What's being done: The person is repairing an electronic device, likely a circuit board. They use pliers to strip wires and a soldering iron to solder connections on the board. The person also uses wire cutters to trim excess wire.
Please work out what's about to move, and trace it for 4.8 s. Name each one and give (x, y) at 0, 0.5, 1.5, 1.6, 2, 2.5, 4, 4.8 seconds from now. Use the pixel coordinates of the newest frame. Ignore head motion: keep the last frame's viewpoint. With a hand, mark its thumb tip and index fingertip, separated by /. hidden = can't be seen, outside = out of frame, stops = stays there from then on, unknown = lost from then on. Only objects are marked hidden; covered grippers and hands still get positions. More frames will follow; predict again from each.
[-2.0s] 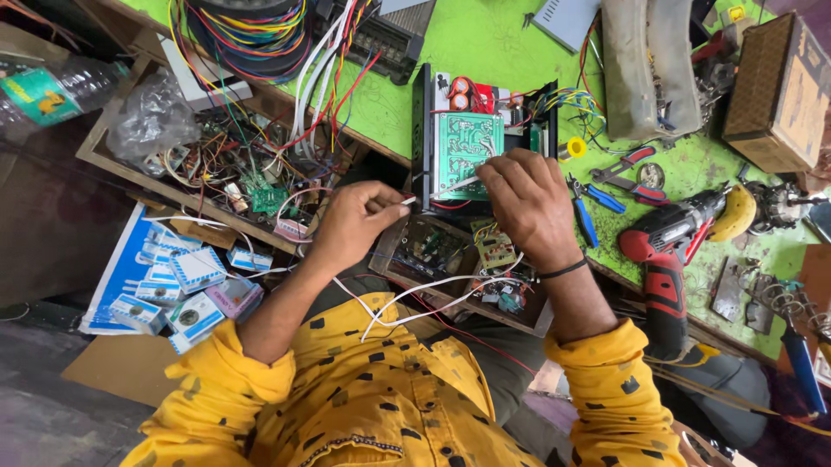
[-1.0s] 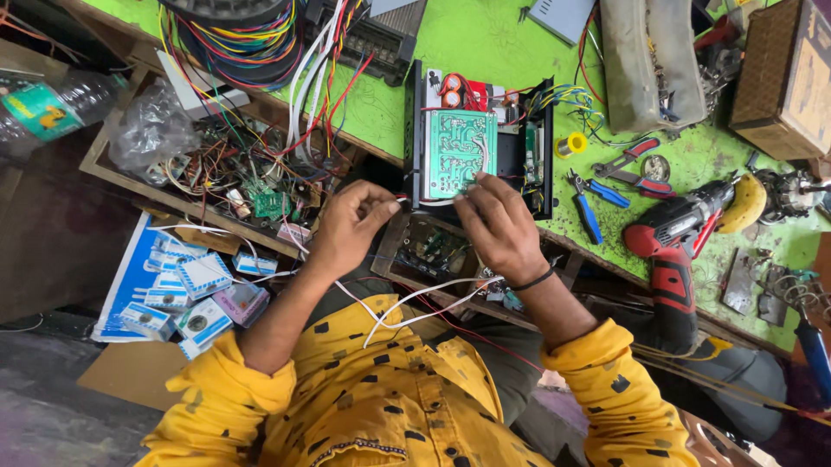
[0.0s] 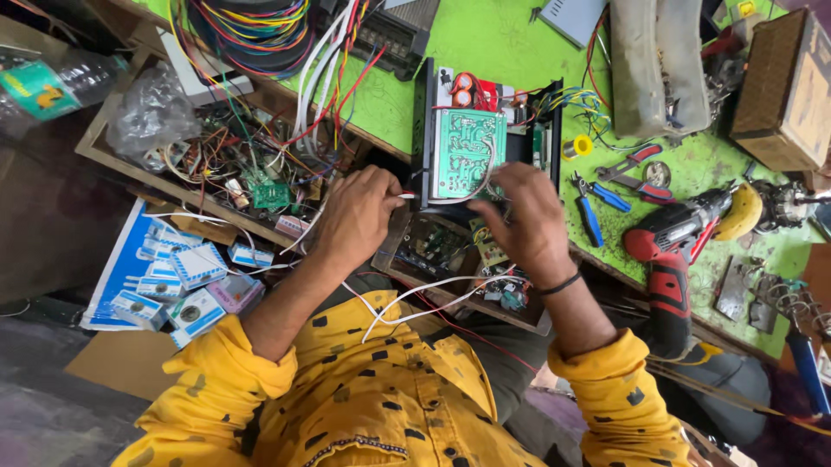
white and red ribbon cable: (447, 201) (447, 204) (432, 204) (429, 204) (423, 204) (424, 205) (401, 228) (415, 219)
white and red ribbon cable: (470, 278) (470, 278) (528, 262) (535, 293) (530, 259) (533, 265) (558, 303) (564, 295)
left hand: (404, 193)/(396, 187) (408, 204)/(403, 195) (406, 201)/(389, 197) (405, 199)/(387, 195) (375, 235)/(356, 206) (401, 197)/(399, 176) (361, 225)/(364, 213) (375, 218)/(373, 203)
right hand: (471, 202)/(496, 170) (486, 200)/(491, 171) (522, 276)/(527, 275) (547, 343)/(543, 315) (414, 336)/(415, 304) (402, 338)/(394, 321) (391, 262)/(394, 223) (417, 256)/(411, 219)

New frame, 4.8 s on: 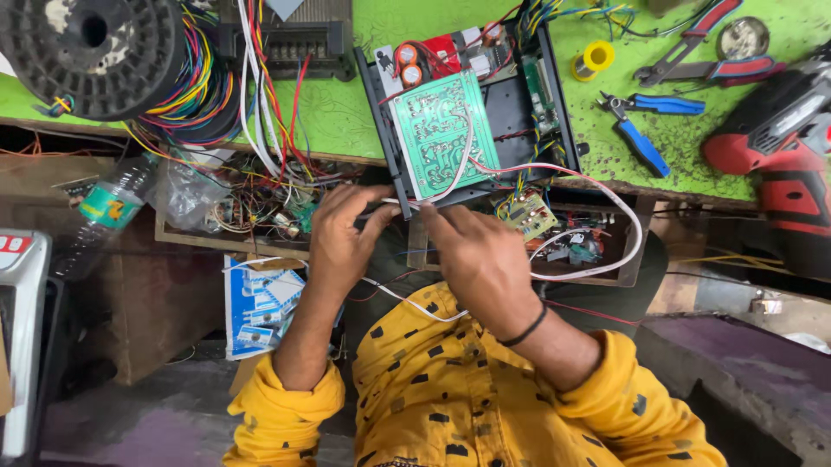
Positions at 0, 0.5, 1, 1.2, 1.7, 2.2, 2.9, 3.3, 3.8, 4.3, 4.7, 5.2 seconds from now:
white and red ribbon cable: (439, 196) (403, 191) (412, 194) stops
white and red ribbon cable: (636, 233) (535, 242) (496, 317) (446, 238) (513, 312) (593, 234) (511, 274) (506, 289) (498, 268) (371, 193) (376, 196) (468, 178)
left hand: (394, 212)/(387, 197) (334, 193)/(331, 195) (363, 183)/(366, 160) (355, 187)/(371, 158) (360, 176)/(346, 159) (366, 192)/(366, 168) (379, 186)/(377, 165) (361, 189)/(368, 175) (346, 200)/(356, 187) (308, 203)/(317, 198) (312, 241)/(310, 234) (453, 201)/(432, 191)
right hand: (446, 239)/(425, 203) (560, 237)/(547, 219) (481, 257)/(498, 238) (452, 281)/(441, 268) (472, 220)/(470, 218) (425, 187)/(417, 190) (402, 194)/(408, 181) (405, 210)/(415, 196) (537, 174)/(559, 135) (542, 159)/(554, 115) (521, 187)/(532, 163) (485, 178)/(467, 166)

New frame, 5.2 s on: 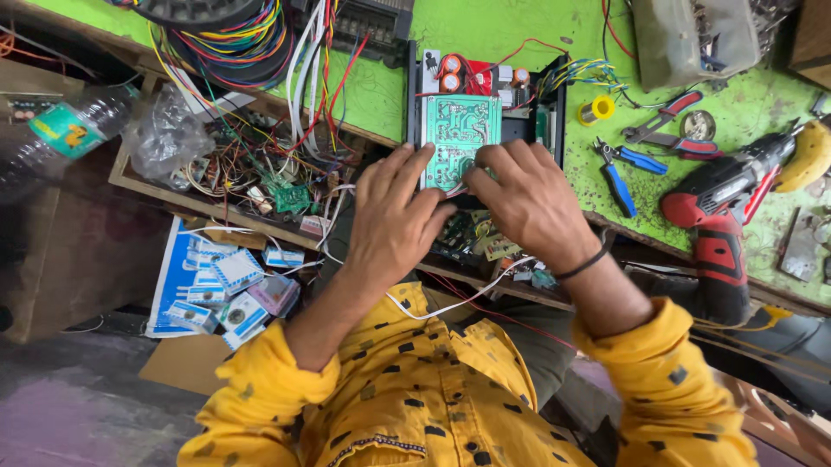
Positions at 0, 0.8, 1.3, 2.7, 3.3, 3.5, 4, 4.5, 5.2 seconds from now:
white and red ribbon cable: (452, 192) (452, 192) (452, 192) (452, 192) (452, 192) (452, 192) (452, 192) (428, 188) (430, 189)
white and red ribbon cable: (454, 195) (445, 192) (461, 185) (432, 192) stops
left hand: (449, 208)/(432, 194) (442, 205)/(435, 179) (441, 200)/(439, 191) (427, 196)/(403, 155) (426, 197)/(403, 171) (426, 197)/(405, 173) (427, 194)/(406, 171) (382, 177)/(418, 155) (396, 183)/(400, 179)
right hand: (485, 193)/(472, 178) (466, 183)/(462, 165) (539, 153)/(528, 131) (451, 200)/(442, 192) (458, 199)/(449, 189) (453, 192)/(456, 182) (457, 206)/(454, 187) (450, 204)/(459, 184) (435, 208)/(452, 186)

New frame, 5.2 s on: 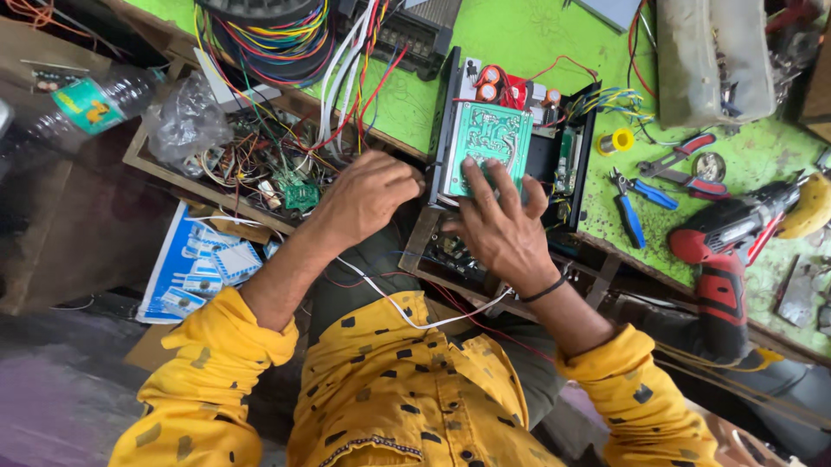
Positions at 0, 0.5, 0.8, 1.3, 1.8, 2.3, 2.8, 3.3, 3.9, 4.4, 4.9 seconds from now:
white and red ribbon cable: (453, 201) (454, 203) (454, 203) (454, 203) (454, 203) (430, 198) (405, 193) (378, 188) (354, 205) (461, 209) (461, 209)
white and red ribbon cable: (452, 207) (453, 206) (453, 206) (453, 206) (453, 206) (429, 202) (403, 197) (375, 193) (348, 211) (464, 214) (464, 214)
left hand: (414, 192)/(418, 188) (420, 215)/(428, 197) (410, 216)/(408, 179) (401, 192)/(401, 155) (405, 203)/(400, 174) (395, 205)/(394, 187) (408, 205)/(410, 189) (376, 204)/(353, 214) (261, 261)/(266, 278) (306, 251)/(292, 200) (455, 247)/(454, 220)
right hand: (447, 220)/(466, 201) (452, 219)/(456, 209) (468, 219)/(493, 189) (460, 213)/(467, 182) (459, 223)/(452, 201) (432, 214)/(436, 205) (439, 209)/(442, 190) (444, 187)/(454, 175) (452, 199)/(455, 187) outside/(649, 456) (676, 358)/(690, 290)

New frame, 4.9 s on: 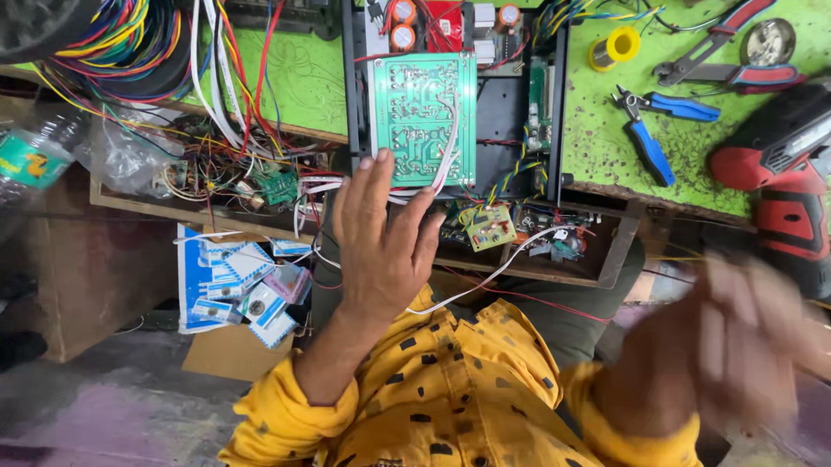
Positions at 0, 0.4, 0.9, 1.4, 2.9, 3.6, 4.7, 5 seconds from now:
black amplifier chassis with green circuit board: (454, 104) (454, 104) (463, 123) (454, 78) stops
twisted yellow, blue and black wire: (504, 182) (504, 182) (504, 182) hidden (442, 217) (448, 184) (641, 163) (469, 244)
small yellow circuit board: (488, 227) (488, 227) (488, 227) (488, 227) (486, 232) (455, 225) stops
left hand: (437, 217)/(425, 189) (413, 225)/(394, 201) (360, 187)/(342, 137) (390, 210)/(376, 190) (485, 186)/(505, 157) (446, 154)/(443, 162) (436, 172)/(426, 137) (435, 178)/(429, 138)
right hand: (708, 366)/(729, 259) (551, 211)/(564, 182) (549, 206)/(563, 190) (476, 188)/(472, 189) (506, 171)/(523, 133) (495, 161)/(506, 136) (632, 182)/(596, 145) (497, 256)/(484, 236)

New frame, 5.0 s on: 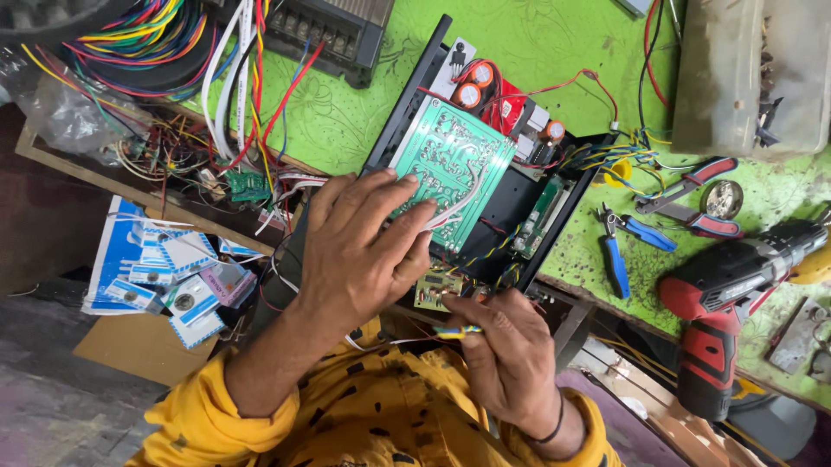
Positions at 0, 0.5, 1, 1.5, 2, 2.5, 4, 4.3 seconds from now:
twisted yellow, blue and black wire: (461, 330) (596, 198) (542, 204) (418, 304) (443, 318) (464, 272) (422, 221) (423, 229)
left hand: (426, 233)/(432, 198) (452, 201)/(449, 184) (450, 196)/(447, 167) (419, 321)/(430, 292) (429, 344)/(434, 325) (426, 288)/(427, 293) (359, 212)/(372, 195) (396, 225)/(404, 207)
right hand: (470, 327)/(460, 302) (558, 211)/(552, 201) (519, 235)/(514, 213) (412, 320)/(416, 306) (444, 334)/(453, 311) (538, 307)/(531, 295) (604, 230)/(638, 214) (478, 239)/(481, 228)

